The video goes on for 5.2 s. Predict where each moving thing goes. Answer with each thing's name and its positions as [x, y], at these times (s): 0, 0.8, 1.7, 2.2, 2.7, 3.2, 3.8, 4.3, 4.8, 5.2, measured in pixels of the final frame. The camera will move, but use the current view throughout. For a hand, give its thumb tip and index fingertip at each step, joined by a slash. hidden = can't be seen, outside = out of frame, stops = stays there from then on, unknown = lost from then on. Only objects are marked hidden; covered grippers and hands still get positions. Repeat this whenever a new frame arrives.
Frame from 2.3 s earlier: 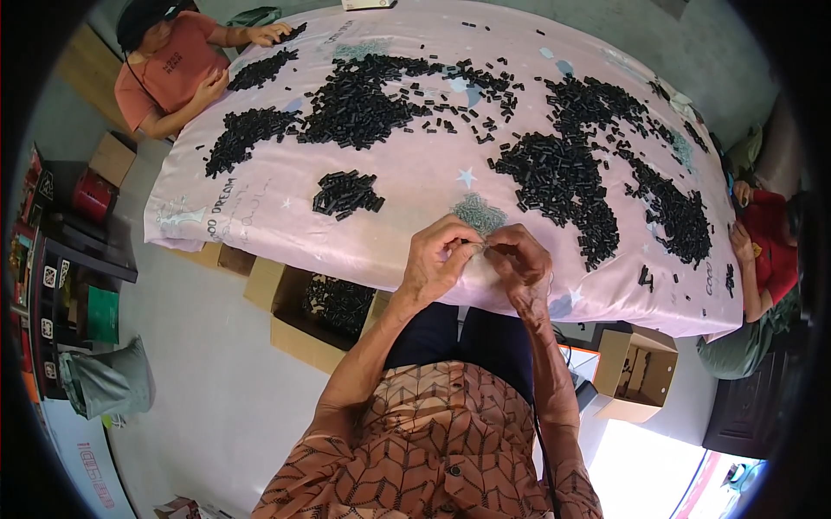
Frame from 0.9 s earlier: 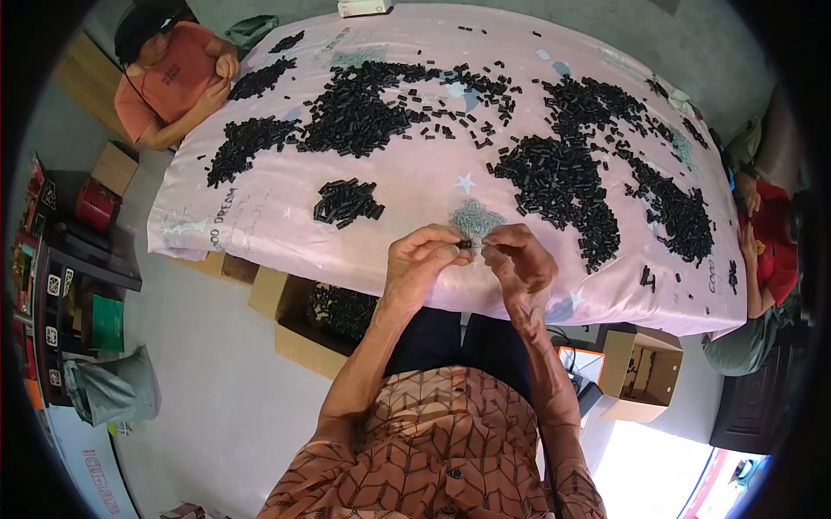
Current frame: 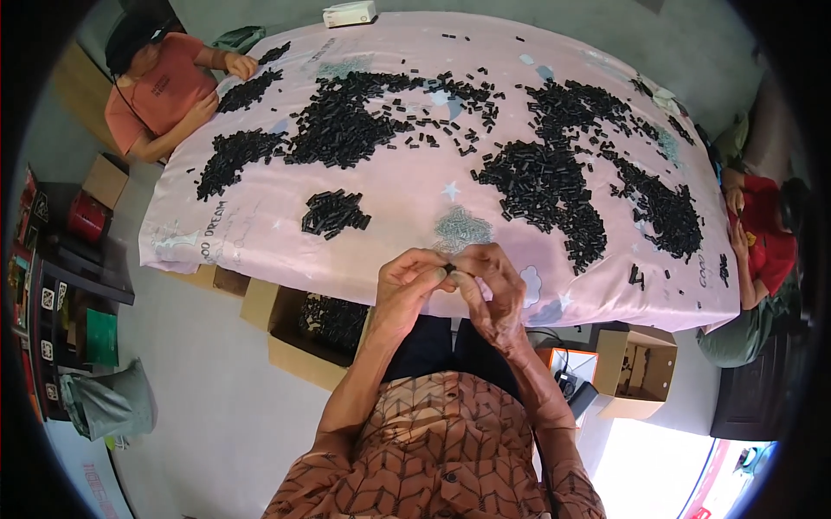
small black plastic clip half: [449, 269] [407, 219] [454, 259] [454, 266] [463, 265] [478, 270] [476, 278] [477, 285] [478, 289] [472, 294]
small black plastic clip half: hidden [532, 221] [470, 264] [468, 270] [479, 269] [494, 273] [485, 283] [483, 290] [483, 294] [475, 297]
left hand: [438, 273]/[443, 259] [398, 227]/[399, 212] [443, 262]/[453, 252] [450, 277]/[455, 257] [460, 278]/[466, 256] [472, 281]/[479, 261] [466, 285]/[476, 268] [466, 292]/[476, 271] [469, 299]/[480, 272] [464, 297]/[465, 263]
right hand: [458, 278]/[455, 258] [542, 224]/[540, 224] [471, 273]/[473, 261] [470, 280]/[472, 267] [482, 280]/[486, 271] [499, 285]/[503, 278] [489, 298]/[490, 285] [481, 307]/[492, 288] [476, 315]/[497, 289] [467, 321]/[477, 277]

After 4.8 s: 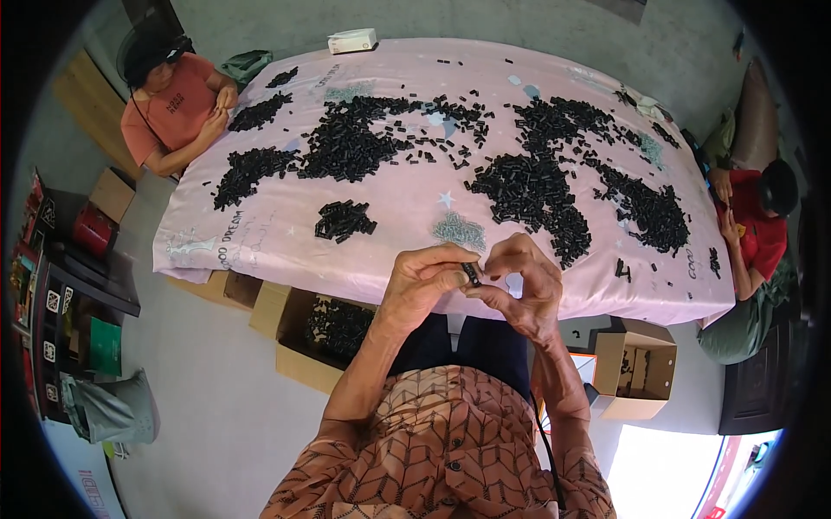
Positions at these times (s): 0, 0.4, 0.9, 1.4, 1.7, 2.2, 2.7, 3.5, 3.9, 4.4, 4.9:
small black plastic clip half: [475, 278] [469, 280] [477, 281] [480, 285] [483, 285] [480, 279] [457, 278] hidden hidden hidden hidden
small black plastic clip half: hidden hidden hidden hidden hidden hidden hidden hidden hidden [501, 217] [433, 229]
left hand: [464, 282]/[473, 260] [459, 281]/[460, 253] [468, 283]/[465, 258] [470, 287]/[466, 262] [469, 280]/[470, 258] [467, 275]/[466, 260] [443, 269]/[444, 248] [351, 220]/[349, 213] [484, 218]/[487, 218] [490, 218]/[497, 214] [426, 229]/[428, 219]
right hand: [470, 296]/[487, 272] [463, 302]/[470, 261] [465, 302]/[477, 261] [459, 309]/[477, 265] [460, 306]/[480, 268] [459, 291]/[480, 262] [453, 298]/[465, 264] [519, 222]/[519, 221] [516, 227]/[518, 222] [514, 242]/[513, 236] [472, 264]/[466, 257]

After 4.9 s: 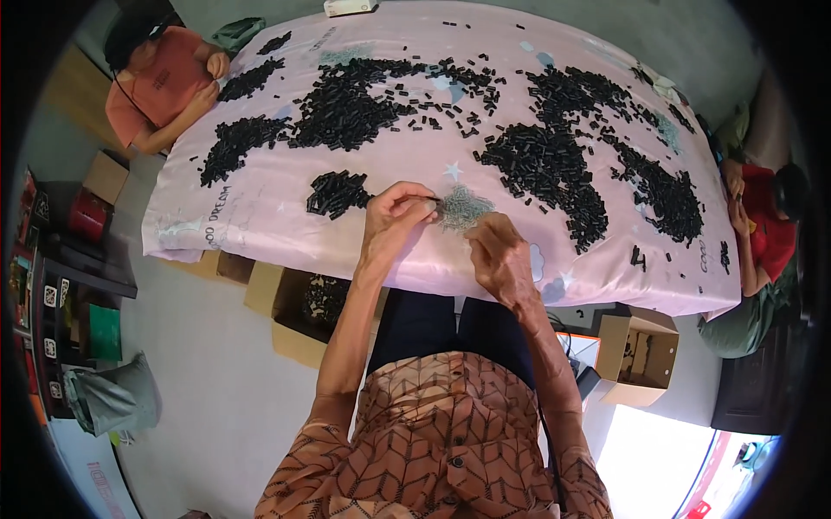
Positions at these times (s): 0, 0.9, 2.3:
small black plastic clip half: [438, 204] [465, 227] [457, 223]
left hand: [430, 204]/[432, 193] [456, 231]/[459, 218] [446, 229]/[452, 219]
right hand: [480, 243]/[473, 236] [488, 246]/[486, 237] [547, 214]/[549, 208]

